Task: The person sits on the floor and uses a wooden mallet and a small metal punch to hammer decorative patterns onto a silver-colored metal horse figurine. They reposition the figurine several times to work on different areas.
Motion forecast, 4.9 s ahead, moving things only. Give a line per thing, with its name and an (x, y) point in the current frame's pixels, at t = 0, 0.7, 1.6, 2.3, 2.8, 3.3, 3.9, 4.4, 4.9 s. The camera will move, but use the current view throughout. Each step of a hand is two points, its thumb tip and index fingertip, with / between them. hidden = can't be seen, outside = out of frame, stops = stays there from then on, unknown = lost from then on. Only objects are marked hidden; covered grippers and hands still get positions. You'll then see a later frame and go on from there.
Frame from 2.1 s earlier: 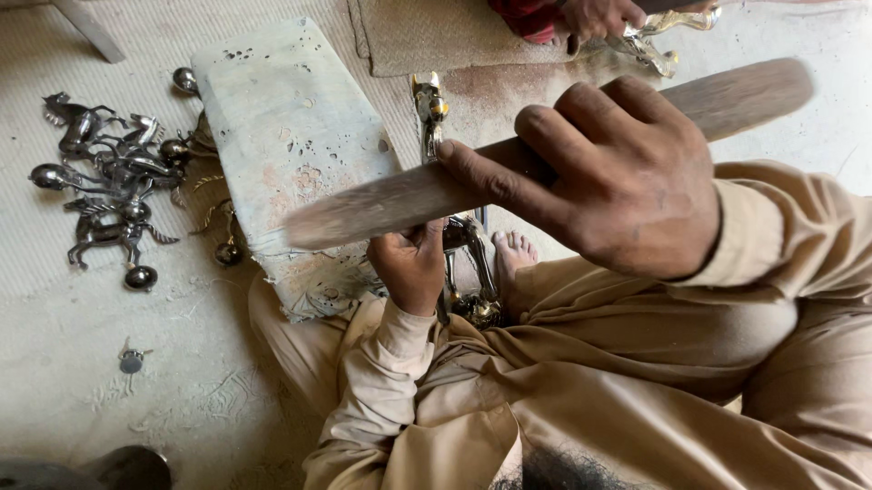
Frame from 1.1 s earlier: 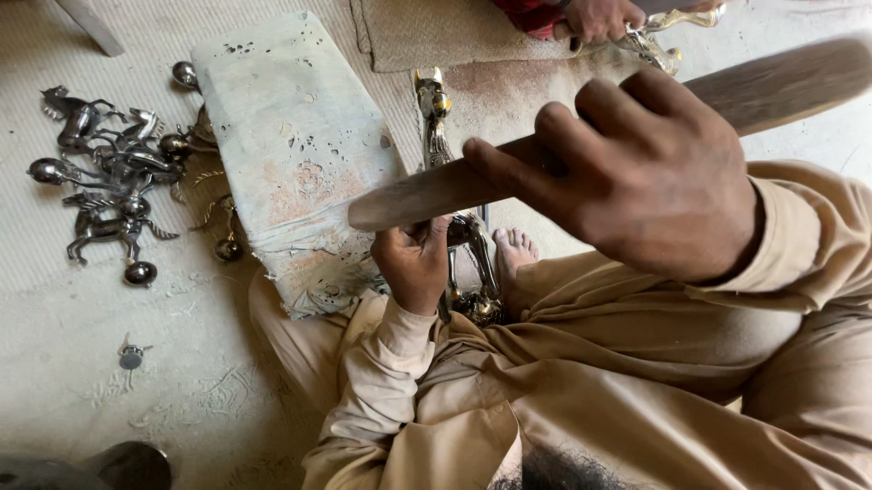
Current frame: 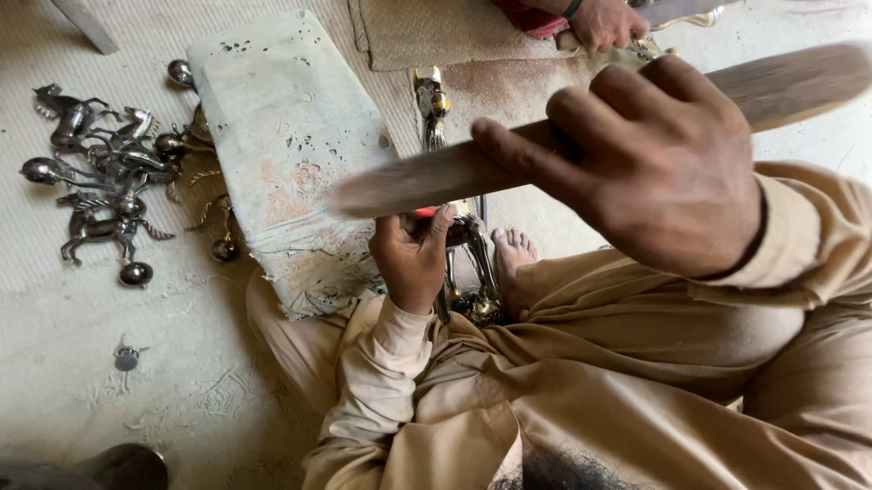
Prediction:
wooden mallet stick: (606, 133) (601, 124) (612, 108) (560, 78) (693, 124) (589, 177) (551, 185) (546, 181) (614, 145)
small metal punch with red band: (424, 212) (425, 211) (427, 205) (440, 175) (456, 185) (455, 195) (422, 203) (426, 210) (439, 214)
silver engraved horse figurine: (455, 212) (455, 212) (455, 212) (568, 177) (584, 195) (570, 181) (518, 184) (479, 225) (433, 214)
left hand: (449, 210)/(426, 208) (450, 209)/(427, 202) (451, 210)/(433, 205) (475, 191)/(444, 158) (485, 190)/(454, 167) (491, 207)/(458, 170) (456, 221)/(422, 185) (457, 229)/(432, 184) (460, 237)/(449, 195)
right hand: (548, 163)/(486, 126) (530, 147)/(476, 111) (557, 136)/(499, 102) (612, 132)/(622, 43) (729, 137)/(817, 57) (606, 231)/(613, 162) (575, 237)/(575, 174) (574, 213)/(566, 147) (635, 148)/(599, 106)

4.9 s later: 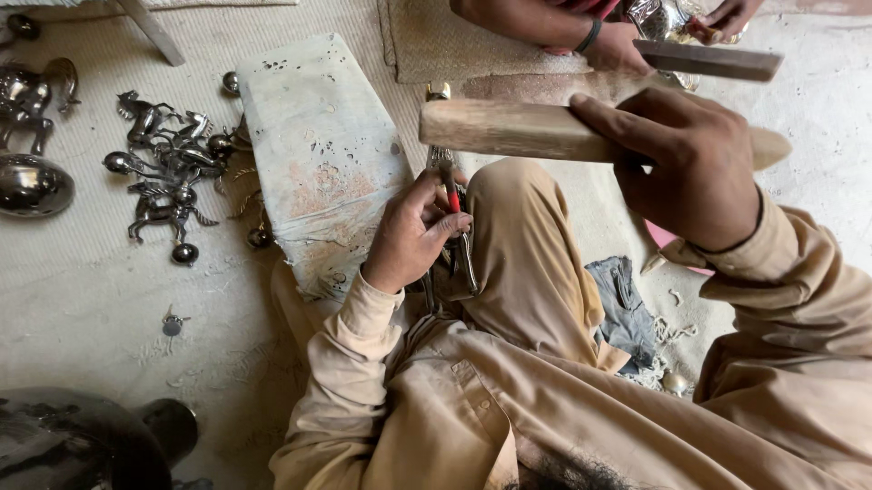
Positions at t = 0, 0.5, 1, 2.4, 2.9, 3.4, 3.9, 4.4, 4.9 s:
wooden mallet stick: (597, 135) (588, 142) (611, 137) (602, 139) (621, 161) (619, 160) (582, 153) (630, 173) (613, 159)
small metal punch with red band: (452, 197) (464, 200) (443, 203) (444, 207) (452, 212) (459, 212) (454, 216) stops
left hand: (470, 219)/(462, 181) (476, 224)/(472, 183) (467, 217)/(446, 197) (468, 220)/(453, 200) (475, 226)/(461, 206) (475, 228)/(469, 207) (473, 231)/(460, 208) (477, 231)/(469, 197) (478, 232)/(469, 206)
right hand: (618, 139)/(580, 100) (614, 171)/(596, 135) (589, 128)/(537, 113) (594, 141)/(549, 115) (595, 168)/(564, 137) (591, 159)/(564, 125) (589, 165)/(571, 139) (605, 176)/(589, 147) (599, 162)/(583, 134)

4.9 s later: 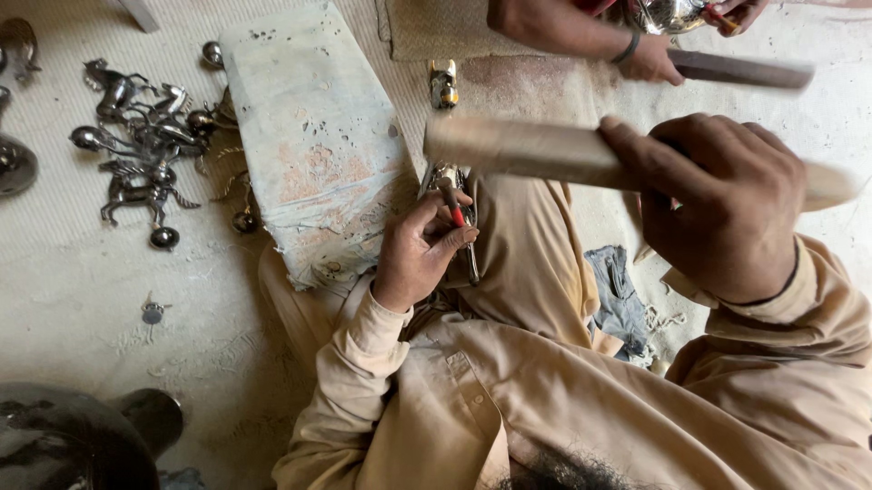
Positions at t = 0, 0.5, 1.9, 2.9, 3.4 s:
wooden mallet stick: (638, 162) (654, 179) (667, 190) (659, 196) (626, 163)
small metal punch with red band: (455, 212) (460, 217) (470, 225) (468, 238) (470, 238)
left hand: (480, 226)/(472, 197) (481, 233)/(469, 218) (484, 244)/(481, 209) (484, 252)/(476, 234) (484, 256)/(483, 227)
right hand: (621, 162)/(607, 131) (621, 175)/(604, 146) (638, 181)/(620, 151) (635, 183)/(612, 160) (639, 188)/(631, 156)

